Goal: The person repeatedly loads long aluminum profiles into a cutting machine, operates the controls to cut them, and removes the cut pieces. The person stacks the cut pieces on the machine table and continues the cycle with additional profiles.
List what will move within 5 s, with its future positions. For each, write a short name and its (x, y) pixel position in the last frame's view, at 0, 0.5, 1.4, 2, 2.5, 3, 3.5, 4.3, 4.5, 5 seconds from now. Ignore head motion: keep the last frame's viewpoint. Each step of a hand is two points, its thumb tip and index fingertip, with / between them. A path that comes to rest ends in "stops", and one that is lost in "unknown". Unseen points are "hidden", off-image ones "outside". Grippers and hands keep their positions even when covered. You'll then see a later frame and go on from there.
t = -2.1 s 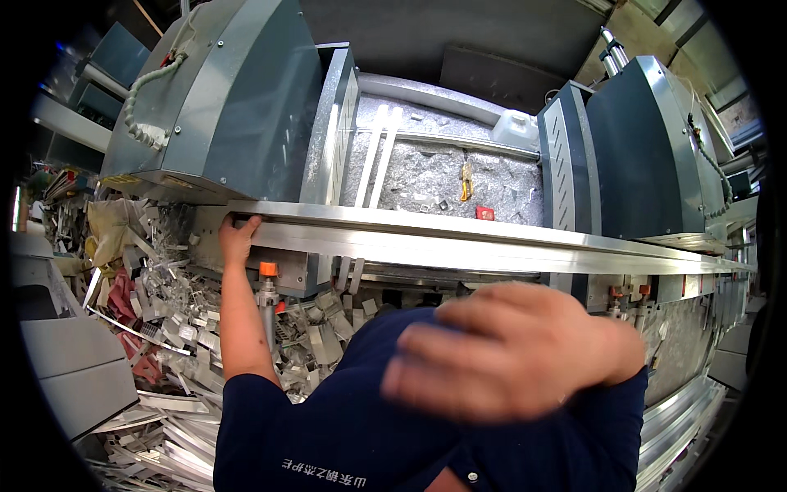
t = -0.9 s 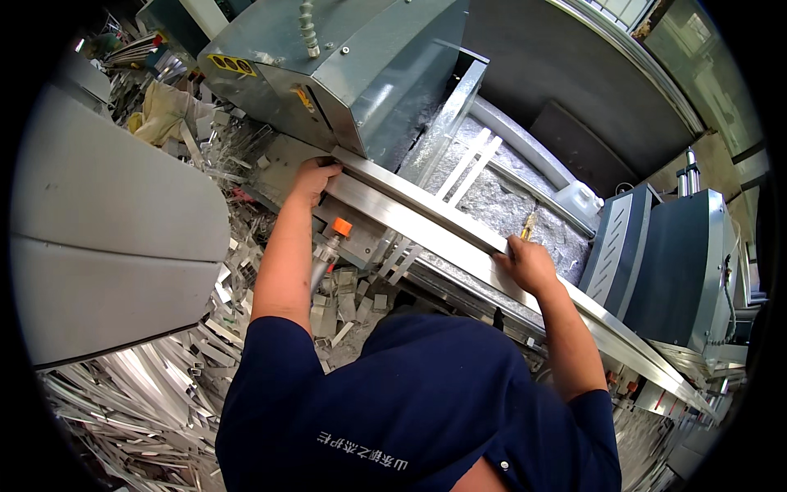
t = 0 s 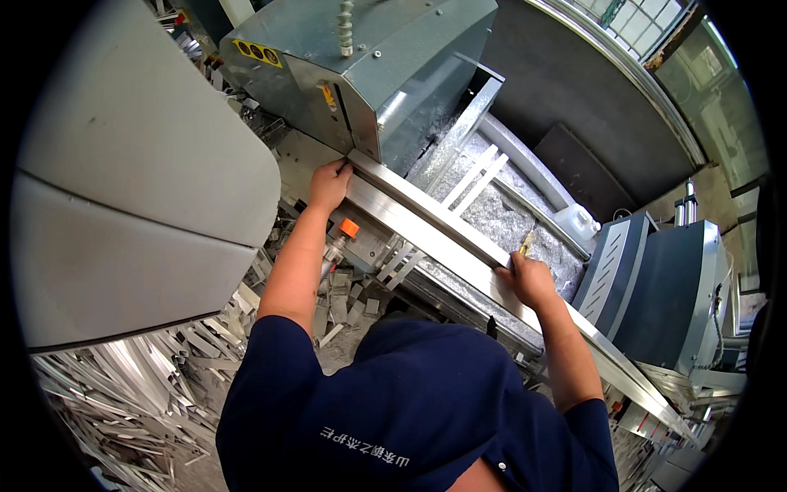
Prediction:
long silver aluminum profile: (461, 245) (459, 244) (459, 243) (463, 248) (456, 250) (456, 249) (444, 249) stops
left hand: (350, 166)/(350, 167) (350, 166)/(348, 165) (352, 165)/(352, 158) (350, 165)/(347, 159) (349, 170)/(347, 170) (346, 173)/(340, 172) (340, 181)/(334, 176) stops
right hand: (499, 271)/(517, 268) (499, 271)/(511, 259) (507, 273)/(518, 262) (509, 277)/(522, 267) (507, 281)/(517, 270) (503, 267)/(512, 276) (503, 273)/(510, 284) stops

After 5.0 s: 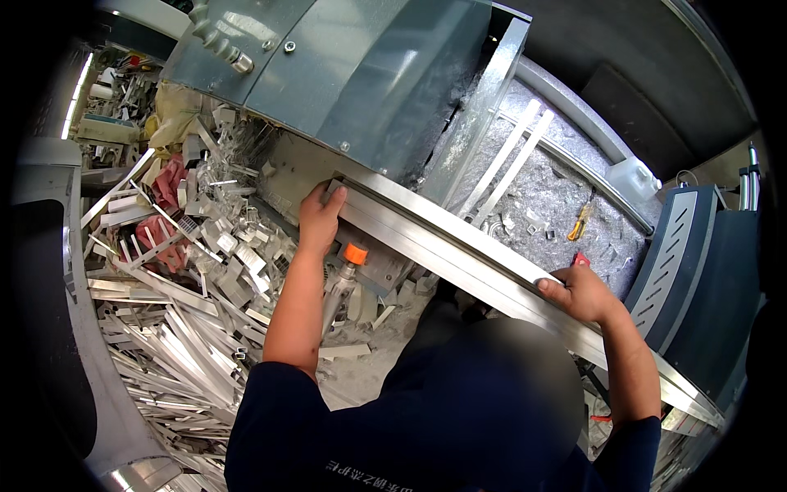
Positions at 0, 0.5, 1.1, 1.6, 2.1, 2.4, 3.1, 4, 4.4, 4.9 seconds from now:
long silver aluminum profile: (473, 263) (477, 259) (500, 255) (532, 255) (533, 257) (529, 263) (615, 335) (631, 320) stops
gray swiveling control panel: hidden hidden hidden hidden hidden hidden outside outside outside (548, 489)
left hand: (343, 188)/(338, 177) (348, 187)/(338, 177) (365, 204)/(341, 186) (472, 211)/(474, 234) (478, 222)/(492, 223) (478, 220)/(486, 220) (524, 356)/(537, 335) (571, 317)/(611, 282) (573, 313)/(611, 277) (574, 307)/(613, 274)
right hand: (538, 286)/(552, 293) (540, 280)/(558, 286) (544, 263)/(559, 267) (551, 253)/(564, 256) (555, 251)/(559, 257) (558, 286)/(569, 268) (607, 323)/(583, 327) (526, 454)/(524, 457) (520, 450)/(510, 452) (499, 470)/(497, 468)

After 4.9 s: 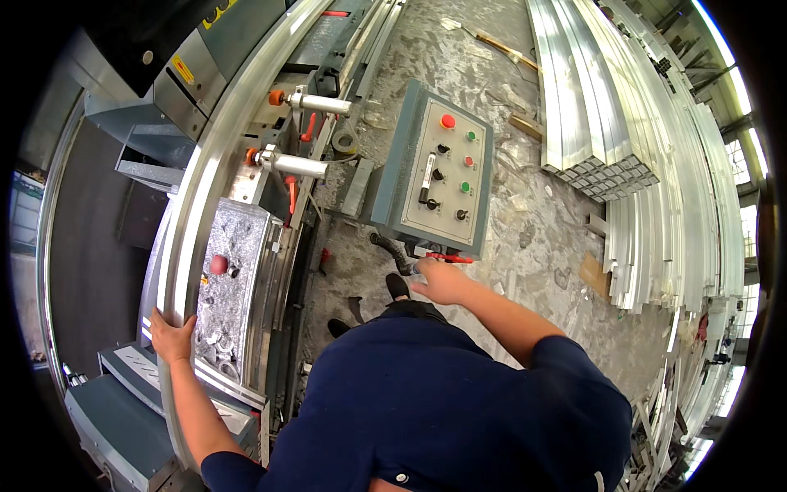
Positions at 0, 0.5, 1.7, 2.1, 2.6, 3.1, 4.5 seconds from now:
long silver aluminum profile: (187, 240) (188, 241) (183, 257) (181, 310) (180, 314) (182, 305) (186, 245)
left hand: (190, 320)/(153, 308) (193, 319)/(156, 308) (170, 301)/(167, 313) (175, 282)/(169, 289) (174, 282)/(169, 289) (172, 278)/(165, 285) (173, 284)/(166, 303)
right hand: (414, 280)/(422, 275) (462, 220)/(474, 214) (459, 202)/(471, 207) (464, 191)/(480, 202) (467, 189)/(481, 201) (472, 185)/(483, 199) (475, 140)/(477, 150)

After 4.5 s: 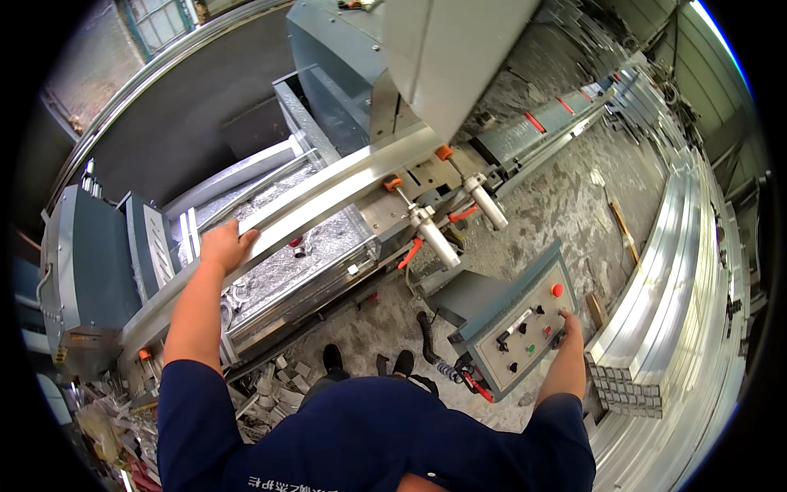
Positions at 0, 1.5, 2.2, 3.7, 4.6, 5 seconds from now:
long silver aluminum profile: (295, 212) (288, 206) (287, 206) (291, 216) (247, 249) (244, 249)
right hand: (562, 311)/(556, 318) (548, 326)/(544, 338) (525, 332)/(531, 329) (555, 310)/(570, 306) (558, 305)/(573, 303) (561, 303)/(572, 302)

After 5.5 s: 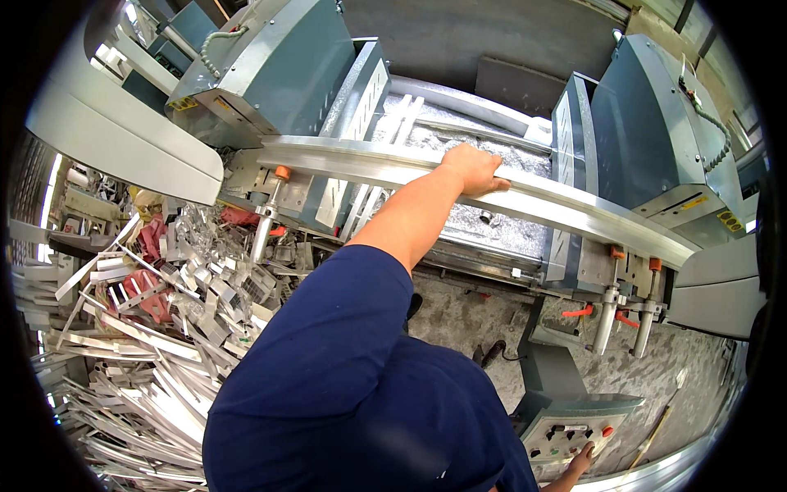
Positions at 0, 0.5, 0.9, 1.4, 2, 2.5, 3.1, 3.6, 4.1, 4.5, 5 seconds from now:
long silver aluminum profile: (473, 180) (483, 188) (493, 184) (491, 184) (490, 184) (487, 184) (488, 184) (462, 181) stops

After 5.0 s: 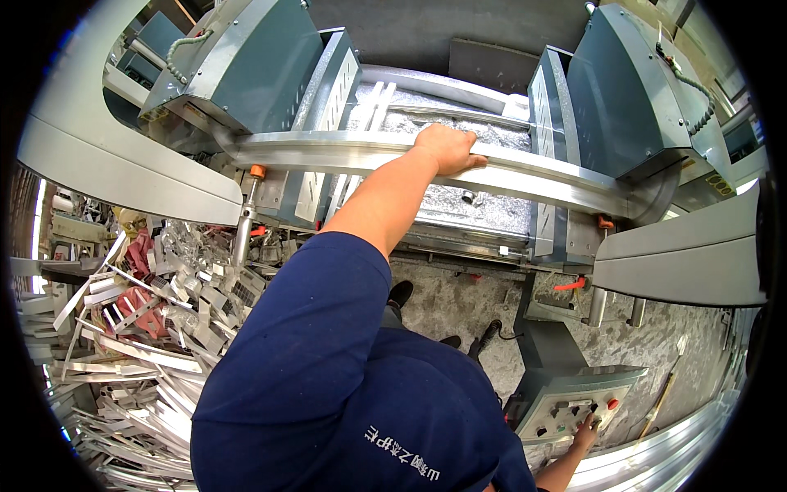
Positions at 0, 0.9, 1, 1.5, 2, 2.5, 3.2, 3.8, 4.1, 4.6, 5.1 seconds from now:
long silver aluminum profile: (443, 161) (443, 161) (444, 161) (442, 161) (438, 161) (440, 158) (450, 163) (447, 164) (426, 167) (368, 184) (391, 141)
left hand: (486, 162)/(460, 146) (487, 162)/(462, 146) (488, 162)/(462, 146) (487, 161)/(462, 146) (488, 161)/(464, 146) (491, 162)/(475, 148) (488, 164)/(468, 150) (469, 169)/(453, 146) (378, 170)/(380, 150) (276, 199)/(285, 172) (341, 234)/(325, 211)
right hand: (592, 412)/(599, 418) (590, 413)/(600, 418) (591, 414)/(600, 418) (591, 417)/(597, 421) (545, 430)/(538, 439) (554, 438)/(555, 440) (471, 351)/(481, 348) (451, 218)/(448, 217) (445, 187)/(426, 175) (364, 197)/(344, 186) (386, 172)/(359, 177)

